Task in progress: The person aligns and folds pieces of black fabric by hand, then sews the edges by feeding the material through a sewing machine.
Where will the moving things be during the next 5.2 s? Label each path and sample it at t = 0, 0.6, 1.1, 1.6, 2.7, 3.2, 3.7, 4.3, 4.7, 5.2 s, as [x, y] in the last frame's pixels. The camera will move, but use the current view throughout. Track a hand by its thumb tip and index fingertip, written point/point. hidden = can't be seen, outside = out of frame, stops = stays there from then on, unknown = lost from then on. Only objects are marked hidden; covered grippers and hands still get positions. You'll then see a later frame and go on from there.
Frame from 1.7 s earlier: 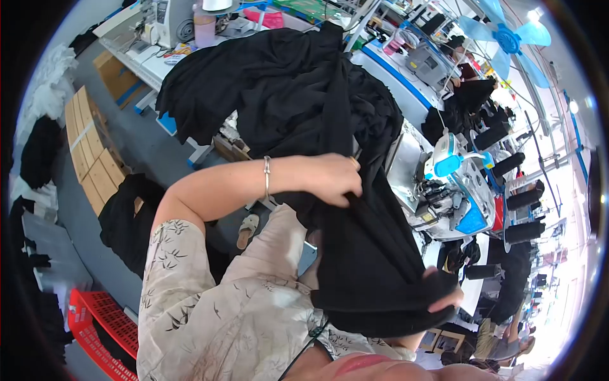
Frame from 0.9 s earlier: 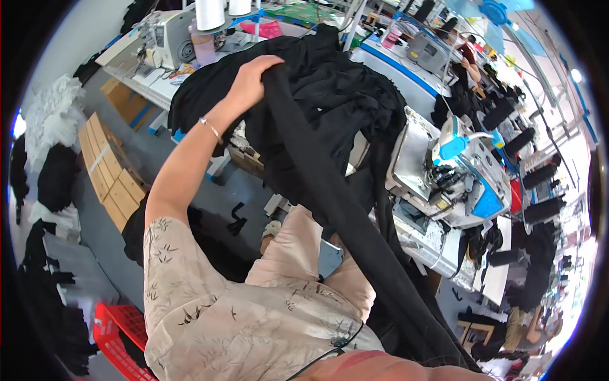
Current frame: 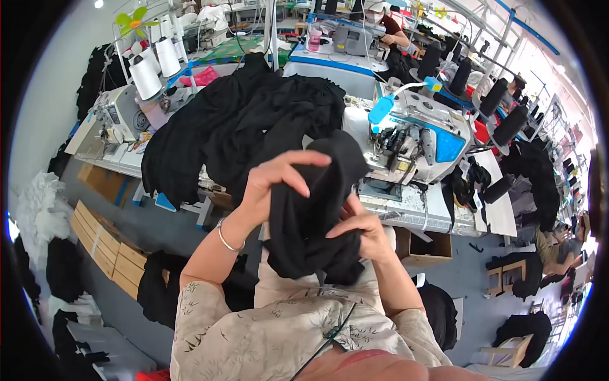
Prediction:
black fabric piece: [316, 210] [349, 212] [345, 186] [346, 162] [344, 181] [341, 182] [344, 183] [355, 193] [348, 228] [335, 218]
left hand: [305, 197]/[302, 196] [328, 185]/[339, 185] [314, 165]/[320, 154] [324, 119]/[340, 109] [414, 203]/[421, 197] [409, 236]/[433, 241] [422, 230]/[442, 238] [362, 246]/[360, 210] [325, 209]/[335, 218] [323, 197]/[326, 202]
right hand: [335, 235]/[325, 231] [367, 205]/[363, 199] [374, 202]/[374, 193] [380, 174]/[378, 161] [373, 217]/[377, 212] [374, 229]/[375, 223] [375, 230]/[375, 224] [384, 212]/[381, 204] [375, 224]/[364, 227] [351, 248]/[345, 248]

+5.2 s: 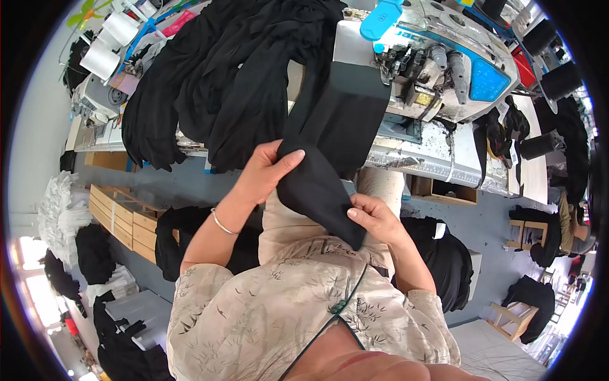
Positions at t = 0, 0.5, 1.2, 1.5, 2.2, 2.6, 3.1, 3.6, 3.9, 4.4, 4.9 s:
black fabric piece: [324, 176] [336, 137] [340, 121] [337, 124] [347, 141] [354, 145] [345, 108] [349, 125] [349, 126] [339, 115] [342, 115]
left hand: [300, 153]/[308, 157] [308, 91]/[301, 92] [366, 75]/[362, 75] [360, 76]/[351, 78] [359, 97]/[373, 83] [372, 100]/[379, 81] [364, 44]/[365, 40] [373, 99]/[383, 86] [372, 111]/[382, 94] [362, 74]/[371, 69] [314, 171]/[320, 172]
right hand: [348, 213]/[340, 212] [350, 177]/[354, 174] [343, 168]/[342, 168] [353, 170]/[351, 170] [353, 179]/[357, 183] [368, 173]/[364, 167] [379, 119]/[366, 115] [384, 128]/[364, 131] [371, 140]/[362, 150] [382, 114]/[364, 111] [376, 141]/[357, 138]

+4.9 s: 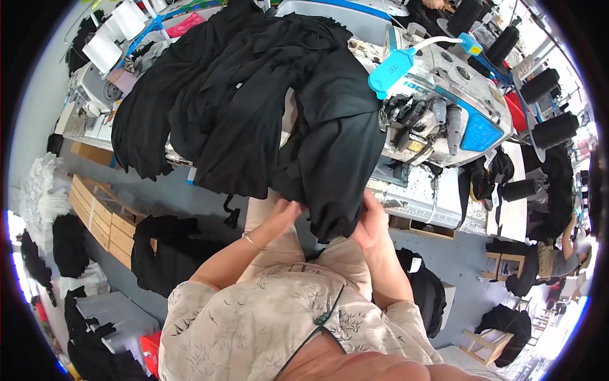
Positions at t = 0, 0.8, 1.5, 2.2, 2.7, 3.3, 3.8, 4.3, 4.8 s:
black fabric piece: [333, 152] [320, 154] [315, 132] [318, 131] [297, 143] [271, 128] [293, 123] [322, 140] [320, 117]
left hand: [298, 202]/[304, 203] [284, 166]/[286, 149] [280, 53]/[286, 52] [307, 223]/[307, 215] [232, 239]/[247, 236] [207, 257]/[210, 246] [227, 283]/[222, 278] [322, 299]/[330, 295] [339, 245]/[350, 236]
right hand: [365, 185]/[347, 180] [349, 209]/[344, 201] [360, 187]/[360, 180] [320, 238]/[320, 231] [267, 254]/[251, 246] [218, 247]/[225, 241] [235, 277]/[243, 267] [373, 168]/[364, 153] [368, 168]/[362, 149]

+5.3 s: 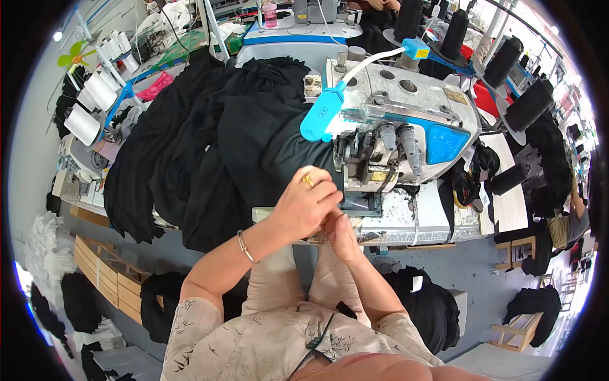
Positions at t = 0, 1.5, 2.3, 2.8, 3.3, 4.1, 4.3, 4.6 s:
black fabric piece: [271, 143] [253, 117] stops
black fabric piece: hidden [270, 248] [192, 293] [173, 286] [247, 249] [238, 237] [237, 251] [236, 257]
left hand: [329, 213]/[339, 196] [219, 279]/[216, 269] [180, 306]/[188, 299] [154, 306]/[156, 303] [163, 147]/[181, 137] [199, 252]/[206, 230] [205, 240]/[202, 216] [195, 251]/[197, 238]
right hand: [345, 214]/[312, 202] [326, 251]/[329, 247] [212, 302]/[197, 289] [198, 295]/[181, 285] [298, 310]/[291, 303] [257, 228]/[253, 207] [280, 212]/[282, 190] [285, 236]/[281, 201]

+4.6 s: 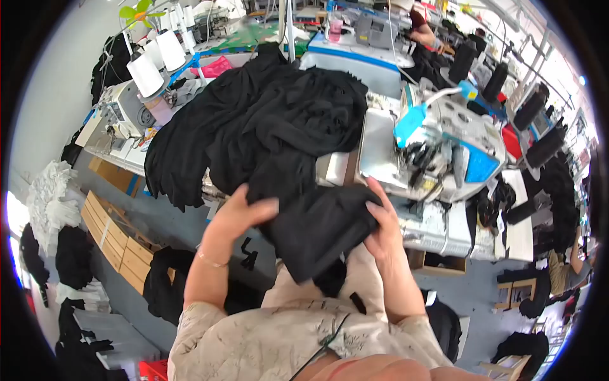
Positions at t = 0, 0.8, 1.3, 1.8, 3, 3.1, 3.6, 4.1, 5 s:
black fabric piece: [319, 224] [283, 233] [249, 252] [251, 254] [396, 274] [384, 270] [354, 244] [377, 243] [375, 263]
black fabric panel: hidden [186, 154] [186, 154] [183, 151] [250, 228] [282, 242] [291, 202] [343, 205] [341, 189]
left hand: [277, 212]/[279, 202] [286, 213]/[290, 225] [230, 229]/[243, 220] [167, 174]/[164, 167] [217, 136]/[224, 132] [304, 184]/[311, 178] [345, 270]/[337, 259] [381, 164]/[385, 161] [282, 147]/[290, 143]
right hand: [369, 210]/[368, 182] [312, 247]/[295, 233] [290, 227]/[291, 206] [291, 253]/[264, 242] [420, 268]/[420, 262] [411, 257]/[416, 233] [324, 283]/[328, 272] [391, 225]/[387, 212] [388, 259]/[388, 250]

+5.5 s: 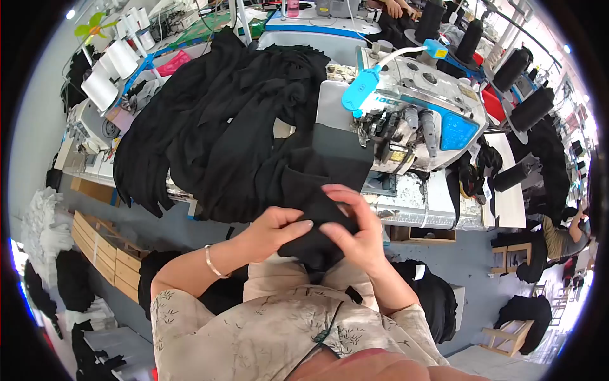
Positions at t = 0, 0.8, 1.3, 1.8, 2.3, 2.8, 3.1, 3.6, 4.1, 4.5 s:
black fabric piece: [316, 219] [332, 181] [318, 189] [324, 191] [318, 190] [317, 192] [303, 197] [310, 193] [312, 177] [312, 178]
left hand: [313, 225]/[314, 232] [357, 133]/[356, 130] [347, 145]/[340, 144] [356, 142]/[349, 139] [336, 132]/[323, 104] [276, 128]/[289, 123] [262, 159]/[267, 155] [266, 188]/[264, 180] [249, 163]/[254, 161] [248, 169]/[252, 156]
right hand: [325, 222]/[330, 196] [367, 185]/[363, 186] [338, 211]/[335, 210] [350, 207]/[344, 207] [355, 199]/[352, 192] [360, 239]/[349, 240] [337, 246]/[331, 249] [343, 233]/[331, 230] [345, 217]/[339, 216] [340, 229]/[333, 230]

